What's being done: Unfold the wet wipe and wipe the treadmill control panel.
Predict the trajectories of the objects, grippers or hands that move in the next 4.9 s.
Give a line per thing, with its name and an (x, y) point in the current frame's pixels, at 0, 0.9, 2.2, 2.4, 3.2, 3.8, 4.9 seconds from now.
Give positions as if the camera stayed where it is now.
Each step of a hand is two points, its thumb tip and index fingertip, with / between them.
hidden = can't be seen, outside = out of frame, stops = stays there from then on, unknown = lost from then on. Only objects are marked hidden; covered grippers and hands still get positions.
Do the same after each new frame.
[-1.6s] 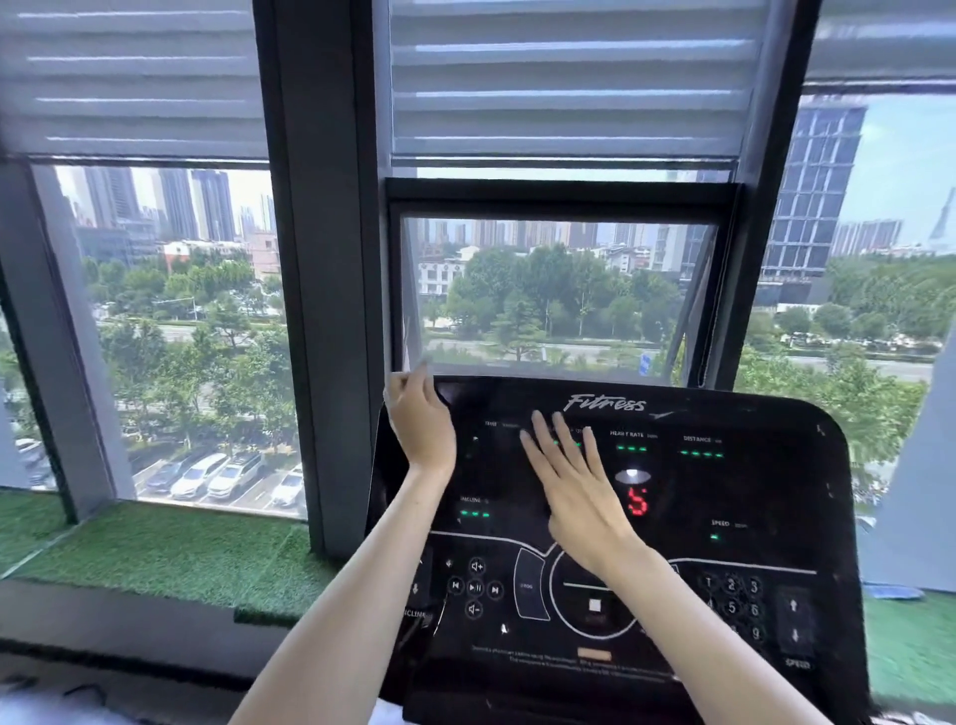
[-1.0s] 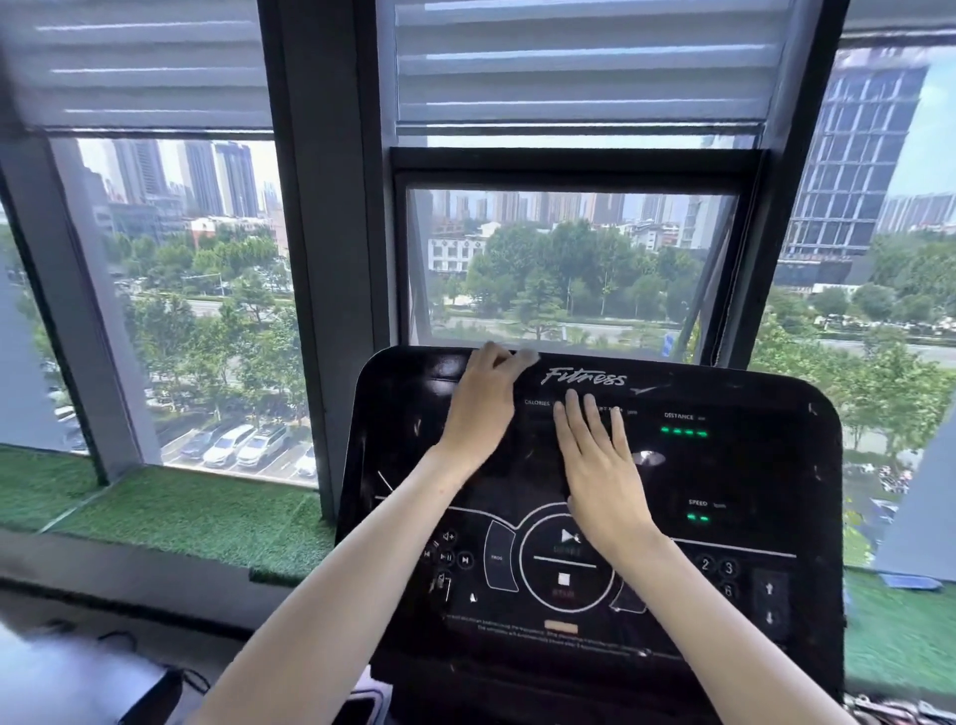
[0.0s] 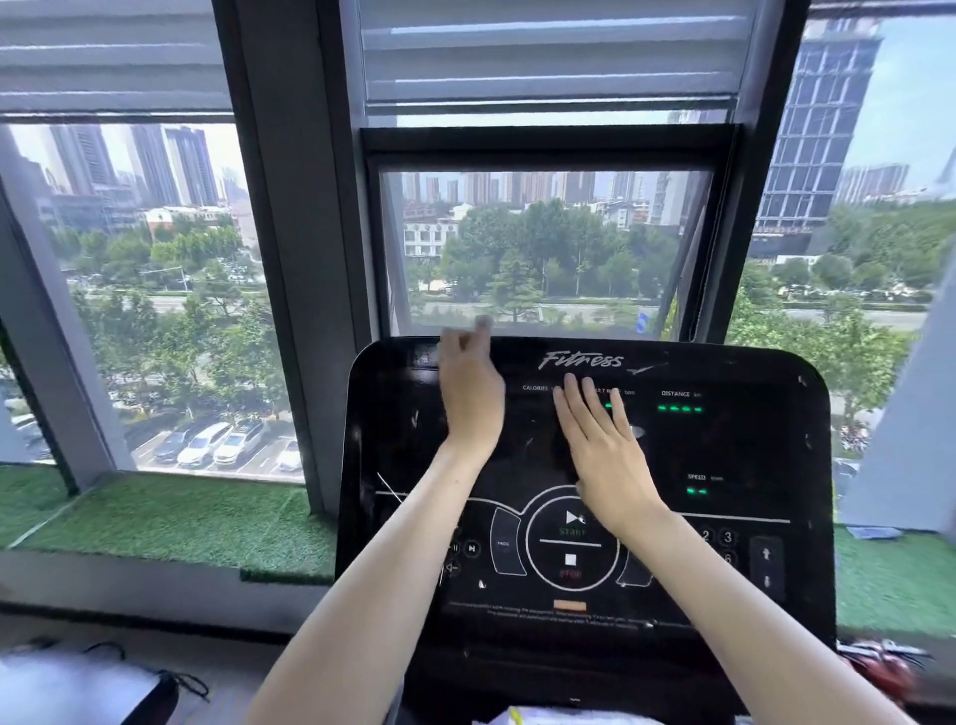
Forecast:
white folded wet wipe: (482, 324) (573, 331) (558, 326) (620, 333) (654, 337) (620, 332) (660, 322)
left hand: (478, 352)/(488, 318) (569, 351)/(584, 321) (555, 346)/(561, 320) (610, 361)/(624, 320) (637, 367)/(657, 327) (615, 360)/(617, 325) (656, 337)/(657, 322)
right hand: (604, 473)/(569, 396) (633, 461)/(592, 393) (679, 491)/(651, 408) (680, 497)/(652, 411) (730, 483)/(708, 407) (734, 486)/(708, 407) (791, 465)/(766, 385)

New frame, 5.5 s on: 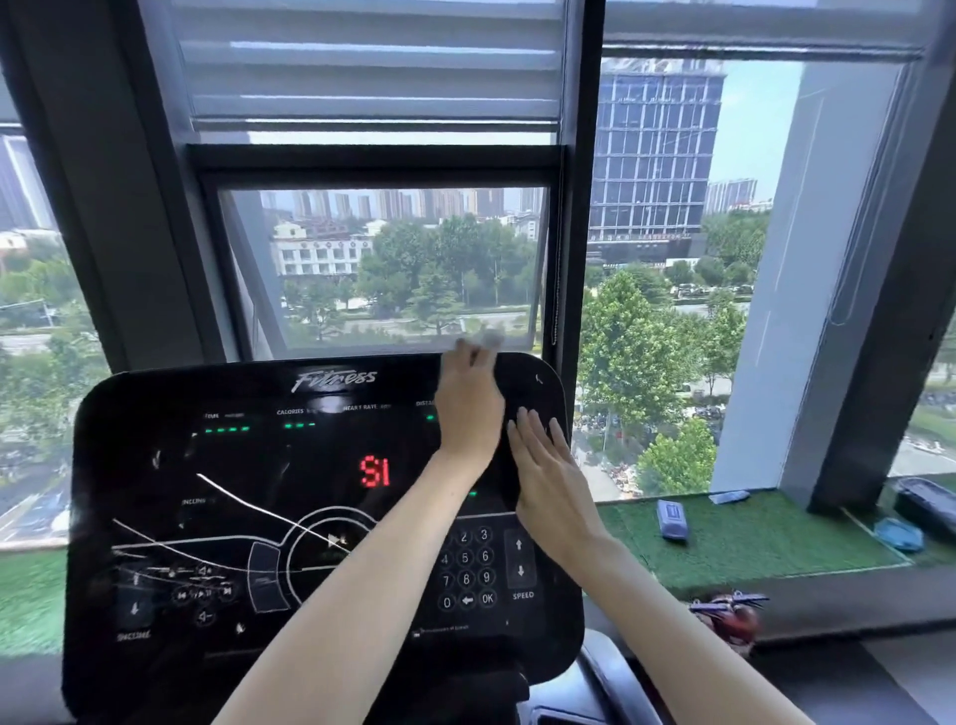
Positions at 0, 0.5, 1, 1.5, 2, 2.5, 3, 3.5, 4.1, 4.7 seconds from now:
white folded wet wipe: (487, 341) (532, 348) (492, 339) (544, 348) (588, 423) (550, 349) (584, 449) (558, 380) (570, 404) (588, 498)
left hand: (482, 370)/(495, 336) (514, 368)/(537, 343) (480, 360)/(495, 336) (514, 372)/(545, 351) (553, 425)/(598, 423) (513, 369)/(555, 347) (539, 450)/(584, 444) (522, 401)/(557, 382) (522, 410)/(566, 402) (534, 498)/(577, 504)
right hand: (541, 499)/(518, 426) (540, 485)/(514, 416) (537, 476)/(514, 409) (580, 523)/(560, 458) (580, 525)/(556, 465) (578, 530)/(555, 469) (575, 529)/(556, 470) (572, 532)/(556, 470) (579, 535)/(561, 467) (585, 607)/(569, 544)

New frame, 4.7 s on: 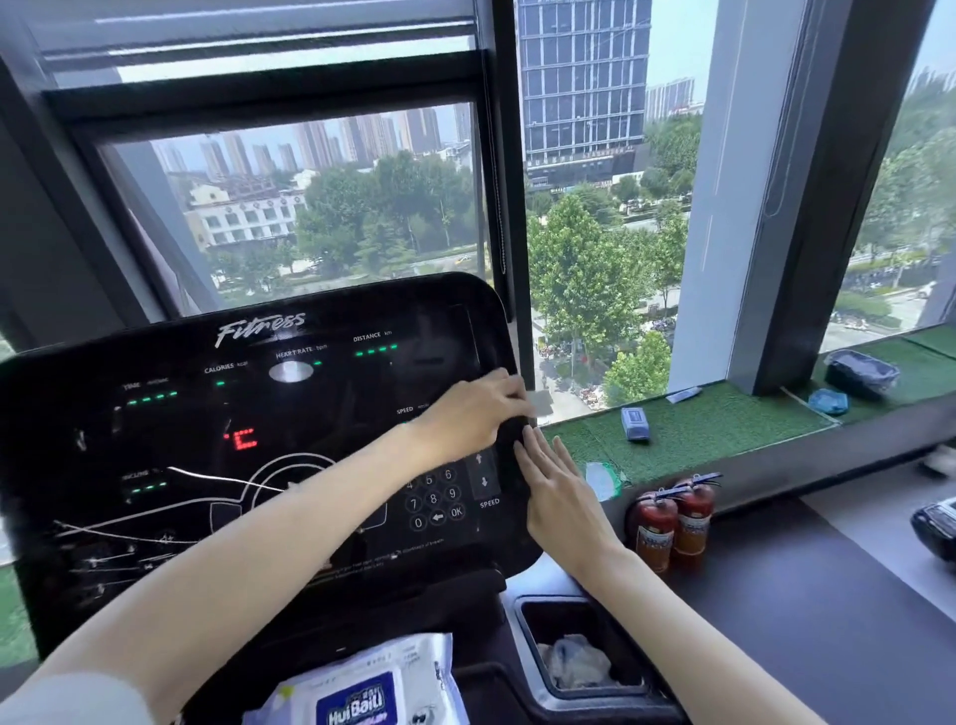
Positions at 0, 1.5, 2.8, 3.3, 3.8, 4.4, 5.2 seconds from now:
white folded wet wipe: (538, 404) (525, 348) (539, 431) (538, 423) (549, 526) (557, 524) (510, 563)
left hand: (487, 413)/(529, 411) (488, 367)/(523, 358) (492, 441)/(535, 431) (495, 444)/(540, 423) (500, 525)/(532, 527) (503, 536)/(535, 529) (461, 550)/(487, 562)
right hand: (547, 501)/(527, 449) (567, 521)/(536, 449) (571, 566)/(539, 500) (576, 570)/(538, 497) (574, 555)/(579, 523) (594, 525)/(580, 523) (568, 521)/(563, 512)

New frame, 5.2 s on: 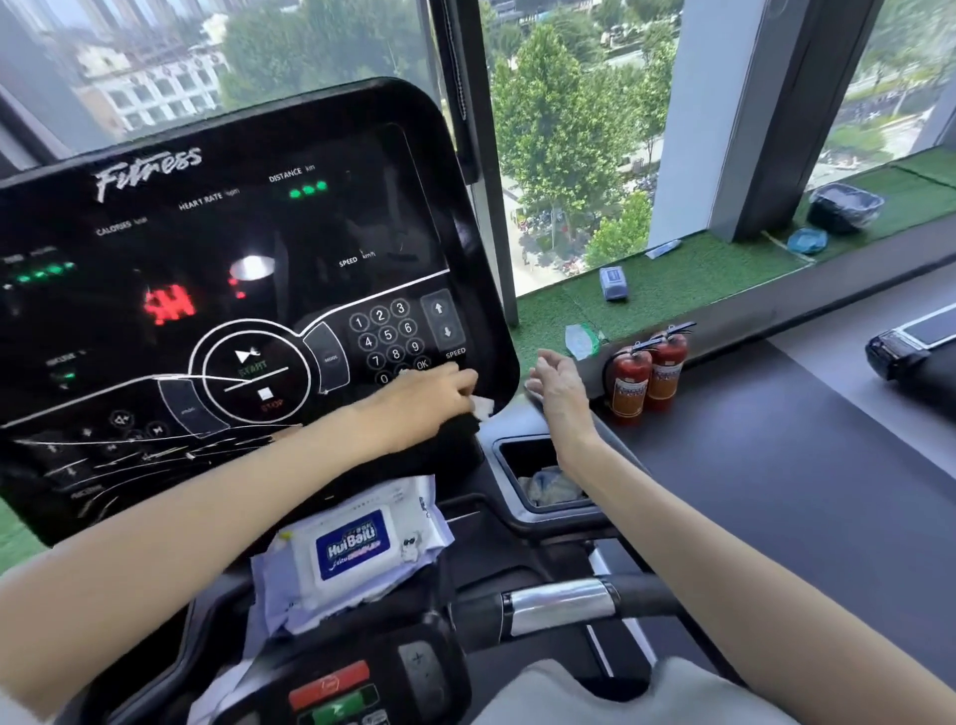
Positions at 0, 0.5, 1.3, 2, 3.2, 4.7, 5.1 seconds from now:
white folded wet wipe: (481, 407) (505, 378) (373, 60) outside (27, 391) outside outside
left hand: (432, 400)/(459, 408) (461, 383)/(461, 393) (348, 123)/(370, 39) outside (13, 414)/(4, 367) outside outside
right hand: (536, 362)/(532, 355) (537, 353)/(527, 345) (423, 246)/(406, 180) (145, 330)/(70, 266) (38, 402)/(37, 369) (152, 383)/(90, 330) (129, 368)/(48, 304)

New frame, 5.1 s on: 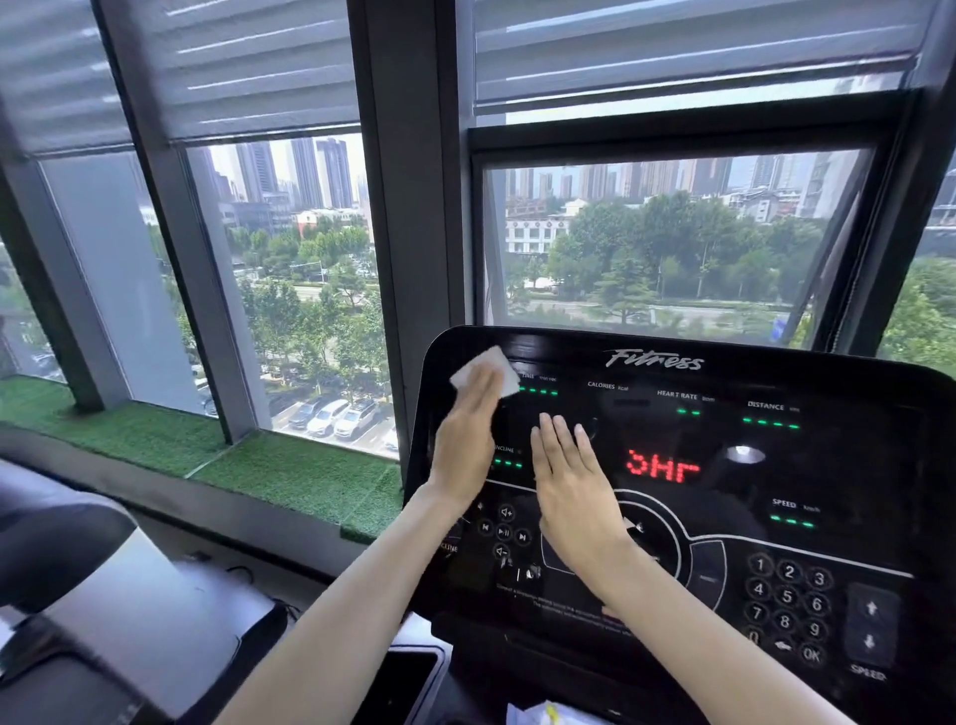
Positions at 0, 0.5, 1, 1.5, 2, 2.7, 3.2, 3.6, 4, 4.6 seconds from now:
white folded wet wipe: (485, 374) (462, 371) (472, 367) (522, 420) (522, 436) (521, 461) (522, 478) (505, 483) (514, 494) (529, 498)
left hand: (470, 419)/(493, 362) (456, 421)/(478, 359) (457, 411)/(479, 355) (500, 445)/(533, 408) (513, 435)/(532, 431) (507, 455)/(521, 449) (518, 480)/(525, 464) (506, 483)/(514, 467) (515, 489)/(528, 476) (529, 479)/(521, 463)
right hand: (546, 484)/(542, 420) (542, 488)/(539, 419) (544, 490)/(539, 421) (561, 503)/(539, 429) (537, 443)/(542, 413) (532, 468)/(545, 423) (539, 475)/(549, 438) (518, 515)/(516, 497) (533, 492)/(526, 482) (529, 499)/(543, 457)

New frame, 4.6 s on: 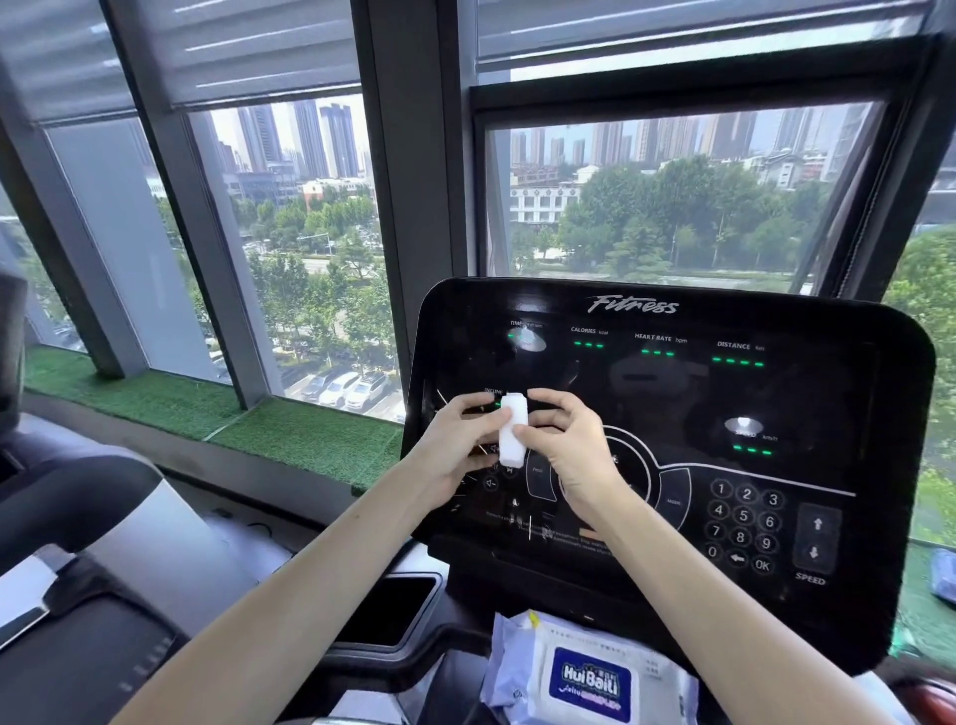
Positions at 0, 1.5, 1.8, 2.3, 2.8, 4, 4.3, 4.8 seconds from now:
white folded wet wipe: (512, 429) (501, 344) (498, 323) (457, 314) (581, 340) (556, 320) (539, 312) (637, 342)
left hand: (512, 411)/(507, 400) (491, 364)/(503, 337) (494, 341)/(503, 318) (461, 320)/(463, 309) (568, 362)/(587, 331) (555, 348)/(567, 308) (538, 341)/(547, 302) (612, 366)/(642, 333)
right hand: (511, 428)/(526, 393) (574, 427)/(559, 360) (573, 425)/(560, 360) (585, 414)/(555, 349) (661, 443)/(650, 368) (664, 432)/(651, 370) (664, 438)/(651, 370) (720, 467)/(695, 383)

